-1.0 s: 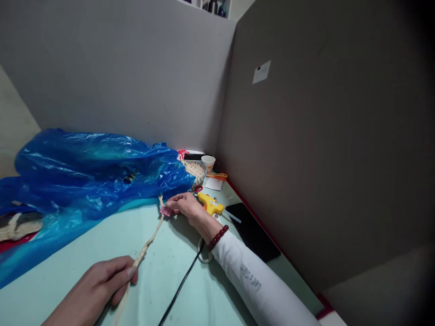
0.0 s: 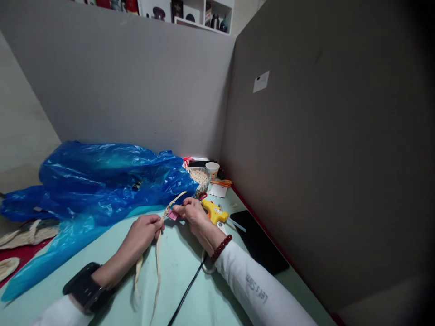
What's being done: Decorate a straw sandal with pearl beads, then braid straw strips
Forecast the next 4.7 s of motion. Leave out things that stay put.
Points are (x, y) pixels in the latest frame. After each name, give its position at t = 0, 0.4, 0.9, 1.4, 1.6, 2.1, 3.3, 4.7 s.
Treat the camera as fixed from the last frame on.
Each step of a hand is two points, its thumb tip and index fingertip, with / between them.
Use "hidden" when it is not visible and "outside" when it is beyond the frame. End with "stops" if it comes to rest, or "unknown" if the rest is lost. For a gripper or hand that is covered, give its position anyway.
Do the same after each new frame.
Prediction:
bunch of straw strips: (159, 232) (161, 233) (164, 231) (163, 229) (162, 230) (160, 235) (145, 256) (146, 263)
pink binder clip: (173, 215) (173, 213) (174, 209) (172, 208) (172, 208) (167, 215) (159, 219) (149, 236)
left hand: (168, 215)/(162, 228) (169, 215)/(164, 226) (171, 211)/(166, 222) (170, 208)/(165, 220) (171, 209)/(165, 223) (168, 217)/(166, 226) (157, 227)/(159, 239) (151, 247)/(151, 257)
right hand: (172, 205)/(183, 206) (175, 206)/(186, 203) (175, 204)/(187, 202) (173, 203)/(186, 201) (173, 201)/(186, 201) (165, 210)/(170, 209) (160, 219)/(165, 217) (155, 231)/(152, 229)

